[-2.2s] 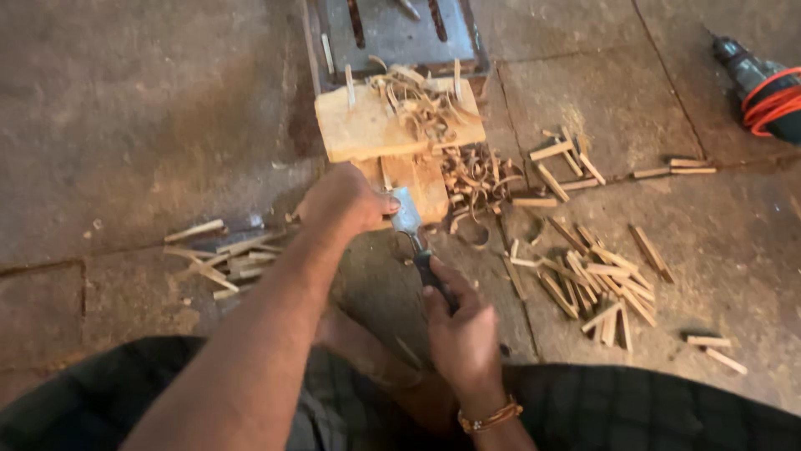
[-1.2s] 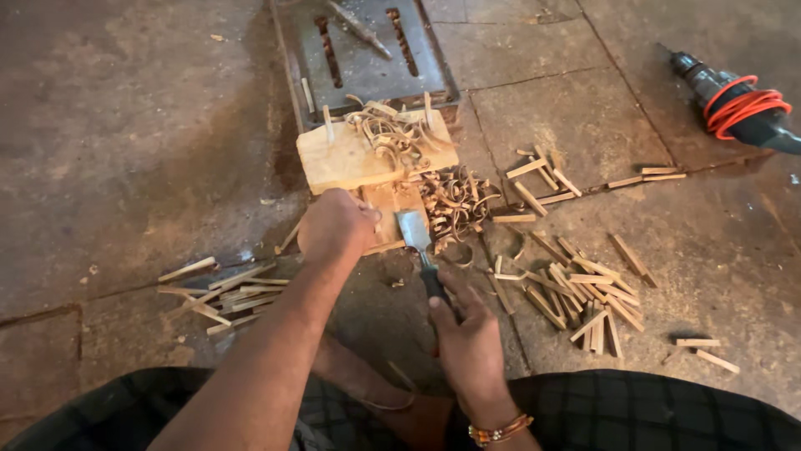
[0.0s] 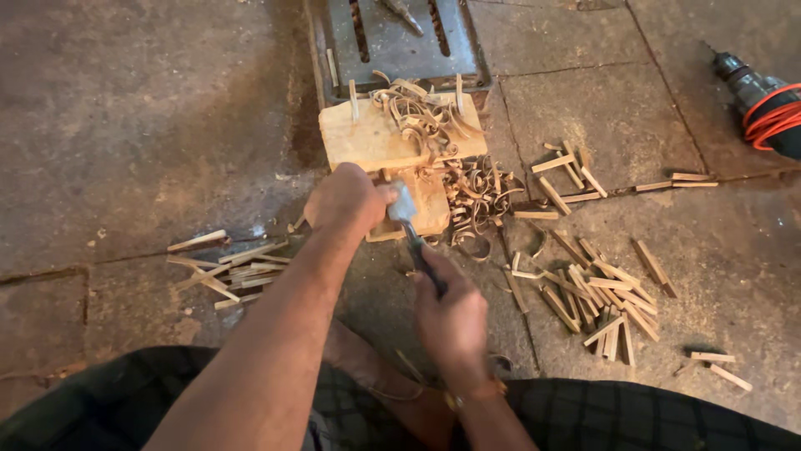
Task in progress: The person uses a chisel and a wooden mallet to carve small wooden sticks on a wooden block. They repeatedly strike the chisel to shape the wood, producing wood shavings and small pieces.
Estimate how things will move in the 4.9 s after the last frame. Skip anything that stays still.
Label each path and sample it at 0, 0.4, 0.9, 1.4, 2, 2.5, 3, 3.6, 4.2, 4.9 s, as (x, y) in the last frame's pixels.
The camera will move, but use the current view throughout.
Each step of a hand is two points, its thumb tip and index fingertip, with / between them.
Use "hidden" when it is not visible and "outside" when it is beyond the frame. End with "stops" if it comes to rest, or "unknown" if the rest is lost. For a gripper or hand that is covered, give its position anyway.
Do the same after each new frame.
wide chisel with dark green handle: (416, 244) (428, 226) (440, 265) (431, 277) (405, 229) (437, 254) (417, 259) (438, 265) stops
small wooden stick: (387, 183) (389, 198) (387, 193) (391, 192) (385, 177) (344, 178) (301, 179) hidden hidden hidden
left hand: (395, 193)/(364, 193) (383, 168)/(364, 181) (397, 197)/(381, 200) (399, 198)/(373, 202) (402, 196)/(370, 196) (392, 185)/(369, 199) (303, 187)/(310, 163) (245, 270)/(263, 259) (235, 263)/(241, 239) (325, 267)/(318, 256)
right hand: (420, 273)/(428, 249) (437, 256)/(435, 235) (445, 294)/(450, 267) (442, 312)/(447, 285) (408, 260)/(417, 236) (428, 286)/(442, 260) (404, 284)/(411, 268) (434, 290)/(439, 282) (350, 384)/(366, 383) (428, 304)/(441, 319)

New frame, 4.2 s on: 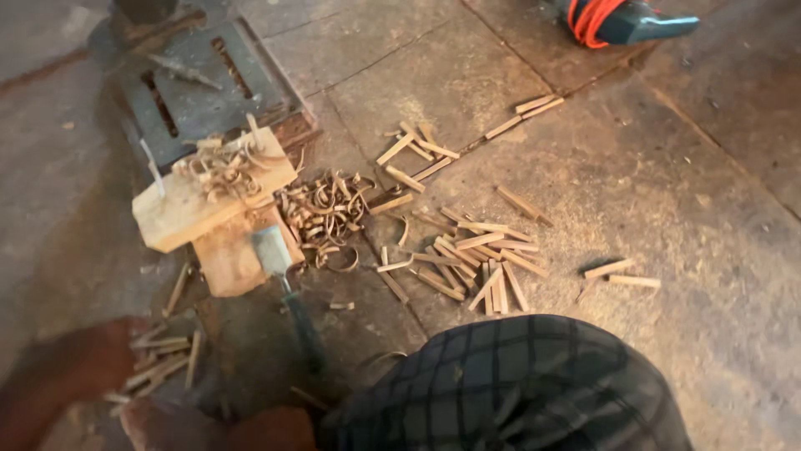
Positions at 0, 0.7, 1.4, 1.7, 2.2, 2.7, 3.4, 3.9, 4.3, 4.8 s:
wide chisel with dark green handle: (290, 297) (290, 297) (290, 297) (290, 297) (290, 297) (290, 297) (290, 297) (290, 297) (309, 291) (326, 284)
small wooden stick: hidden hidden hidden hidden hidden (373, 204) (307, 232) (301, 222) (288, 238) (240, 246)
left hand: (153, 354)/(159, 328) (241, 322)/(236, 314) (251, 317)/(247, 315) (250, 320)/(248, 316) (255, 327)/(256, 321) (289, 292)/(292, 278) (300, 272)/(290, 263) (291, 259)/(279, 234) (282, 251)/(270, 229) (253, 270)/(248, 259)
right hand: (276, 428)/(298, 419) (299, 329)/(326, 335) (474, 249)/(488, 236) (534, 230)/(538, 228) (504, 243)/(516, 239) (373, 203)/(369, 189) (308, 224)/(298, 205) (313, 225)/(307, 213) (293, 244)/(292, 229) (322, 324)/(344, 279)

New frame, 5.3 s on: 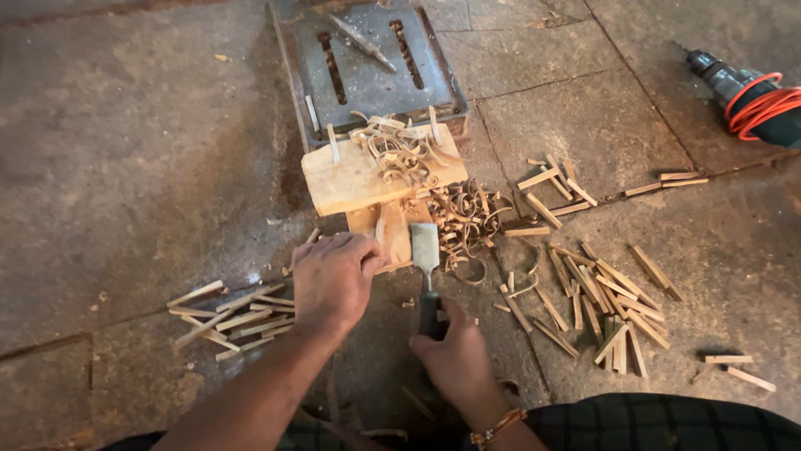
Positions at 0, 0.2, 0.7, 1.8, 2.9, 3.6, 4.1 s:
wide chisel with dark green handle: (428, 294) (437, 289) (425, 271) (432, 314) (422, 317) (400, 260) (441, 275)
left hand: (384, 261)/(377, 257) (379, 246)/(376, 243) (387, 235)/(376, 242) (390, 230)/(381, 237) (401, 272)/(361, 275) (385, 223)/(365, 230) (398, 233)/(381, 235)
right hand: (415, 339)/(438, 303) (432, 333)/(447, 302) (426, 312)/(436, 277) (443, 361)/(449, 326) (430, 361)/(436, 326) (409, 290)/(416, 264) (457, 306)/(454, 281)

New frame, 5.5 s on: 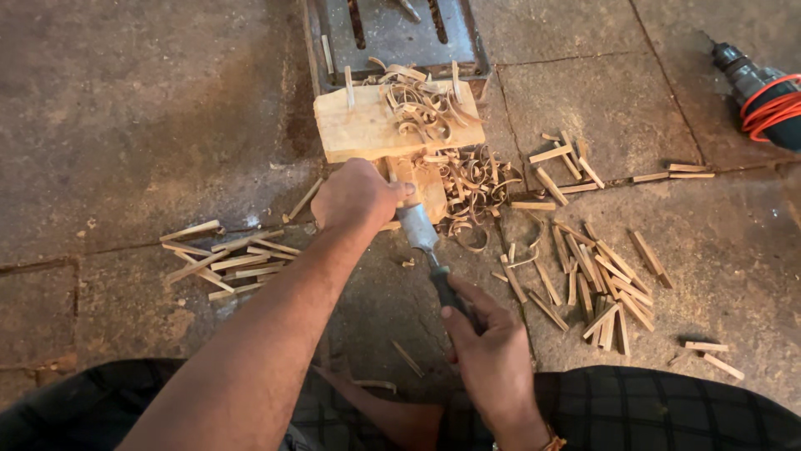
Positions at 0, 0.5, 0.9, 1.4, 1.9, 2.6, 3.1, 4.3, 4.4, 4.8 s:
wide chisel with dark green handle: (438, 271) (437, 271) (425, 267) (427, 225) (464, 252) (444, 268) (441, 270) (437, 272) (429, 275) (418, 266)
left hand: (412, 192)/(376, 195) (412, 190)/(379, 196) (499, 258)/(466, 266) (481, 208)/(460, 216) (375, 171)/(358, 173) (401, 192)/(384, 195) (402, 180)/(382, 172) (408, 230)/(372, 235) (410, 234)/(370, 235) (406, 217)/(371, 218)
right hand: (446, 309)/(451, 279) (447, 310)/(451, 284) (434, 315)/(438, 301) (428, 242)/(422, 239) (474, 288)/(481, 257) (454, 304)/(460, 274) (452, 310)/(456, 275) (442, 309)/(446, 280) (437, 313)/(442, 284) (423, 300)/(431, 271)

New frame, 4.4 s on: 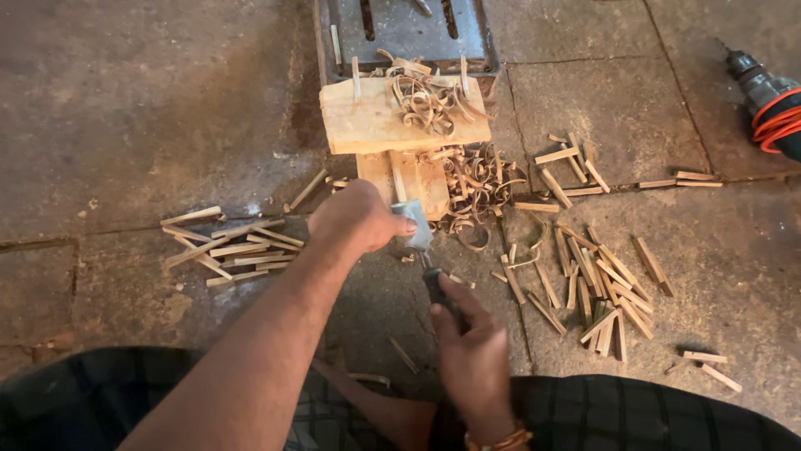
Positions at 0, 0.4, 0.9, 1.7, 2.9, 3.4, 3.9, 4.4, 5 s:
wide chisel with dark green handle: (429, 272) (419, 262) (413, 210) (443, 236) (430, 224) (456, 226) (439, 260) stops
small wooden stick: (398, 179) (398, 179) (391, 165) (394, 179) (392, 169) stops
left hand: (413, 230)/(372, 229) (409, 213)/(374, 212) (396, 188)/(386, 181) (404, 200)/(387, 202) (388, 200)/(390, 201) (390, 204)/(397, 187) (384, 202)/(400, 185) (385, 203)/(397, 190) (384, 204)/(397, 191)
right hand: (436, 310)/(443, 282) (422, 296)/(432, 268) (419, 234)/(421, 212) (449, 263)/(453, 239) (432, 256)/(441, 231) (453, 277)/(464, 239) (446, 306)/(454, 274) stops

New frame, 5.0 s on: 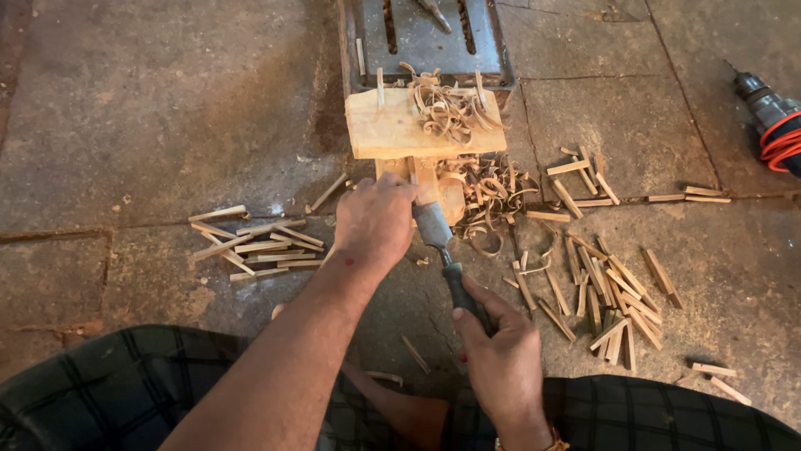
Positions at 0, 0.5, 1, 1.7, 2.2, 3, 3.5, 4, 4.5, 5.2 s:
wide chisel with dark green handle: (451, 268) (444, 272) (428, 220) (466, 235) (464, 240) (458, 261) (444, 269) (434, 253) (438, 214) (455, 239)
left hand: (401, 211)/(413, 199) (431, 223)/(392, 223) (422, 194)/(401, 204) (425, 204)/(411, 196) (402, 209)/(405, 208) (390, 209)/(415, 196) (412, 214)/(410, 201) (422, 205)/(398, 210) (412, 210)/(402, 190) (417, 199)/(412, 202)
right hand: (455, 310)/(464, 280) (445, 316)/(455, 287) (429, 248)/(443, 222) (476, 267)/(478, 245) (468, 274)/(473, 250) (462, 303)/(470, 270) (447, 311)/(455, 280) (432, 295)/(440, 270) (454, 247)/(450, 227) (466, 268)/(466, 247)

